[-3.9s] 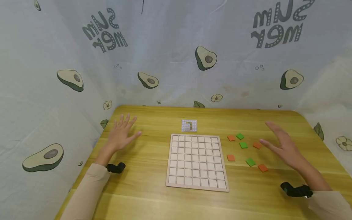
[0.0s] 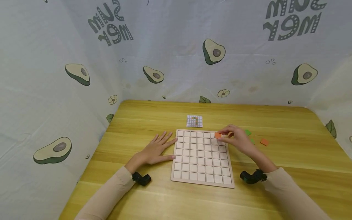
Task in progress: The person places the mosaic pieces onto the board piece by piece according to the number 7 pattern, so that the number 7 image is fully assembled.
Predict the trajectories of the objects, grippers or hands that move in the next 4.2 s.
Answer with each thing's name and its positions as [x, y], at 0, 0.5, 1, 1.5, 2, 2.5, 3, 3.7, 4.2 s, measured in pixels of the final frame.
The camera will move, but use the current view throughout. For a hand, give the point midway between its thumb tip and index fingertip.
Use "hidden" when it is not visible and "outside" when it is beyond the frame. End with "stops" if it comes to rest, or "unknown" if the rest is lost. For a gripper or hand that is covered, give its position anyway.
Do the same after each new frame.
orange square mosaic tile: [218, 135] [204, 136] [196, 138] [193, 139] stops
right hand: [225, 137] [211, 137] [203, 139] [200, 140] [200, 141] [200, 141] [210, 134] [234, 132] [250, 133]

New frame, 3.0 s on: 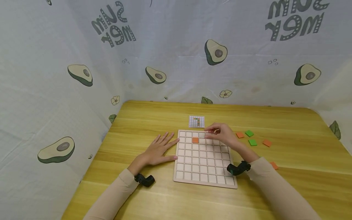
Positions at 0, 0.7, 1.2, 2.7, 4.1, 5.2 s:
green square mosaic tile: [252, 142] [252, 142] [252, 142] [253, 142] [254, 138] [234, 132]
right hand: [212, 134] [236, 132] [253, 134] [262, 142] [264, 140] [242, 134]

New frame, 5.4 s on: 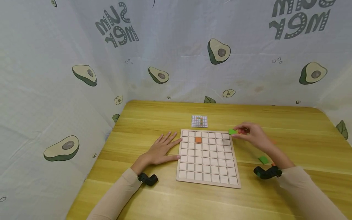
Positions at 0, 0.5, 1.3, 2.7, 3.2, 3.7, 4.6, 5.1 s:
green square mosaic tile: [232, 131] [222, 133] [208, 137] [206, 140] stops
right hand: [241, 134] [230, 135] [215, 139] [213, 142] [219, 138] [237, 131] [252, 131] [252, 134]

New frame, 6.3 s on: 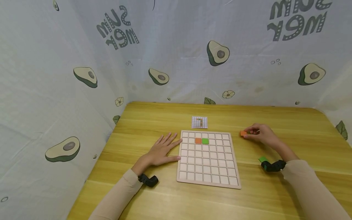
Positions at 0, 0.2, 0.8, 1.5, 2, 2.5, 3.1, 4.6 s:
orange square mosaic tile: [243, 133] [244, 132] [237, 131] [220, 137] [214, 140] [213, 142] stops
right hand: [252, 134] [252, 133] [245, 133] [228, 138] [222, 141] [220, 143] [220, 143] [253, 128]

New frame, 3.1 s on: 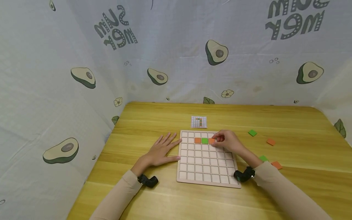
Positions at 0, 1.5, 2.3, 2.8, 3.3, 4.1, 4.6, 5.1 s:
green square mosaic tile: [252, 133] hidden [252, 132] [252, 132] [251, 132] [241, 131] [229, 138] [217, 144]
right hand: [220, 142] [253, 127] [261, 133] [260, 134] [260, 133] [250, 133] [237, 141] [225, 146]

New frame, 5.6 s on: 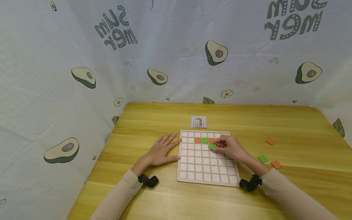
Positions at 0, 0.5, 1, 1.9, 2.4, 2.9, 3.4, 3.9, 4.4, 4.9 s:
right hand: [220, 148] [220, 148] [222, 145] [251, 136] [267, 135] [277, 137] [279, 140] [279, 142] [278, 142] [275, 140]

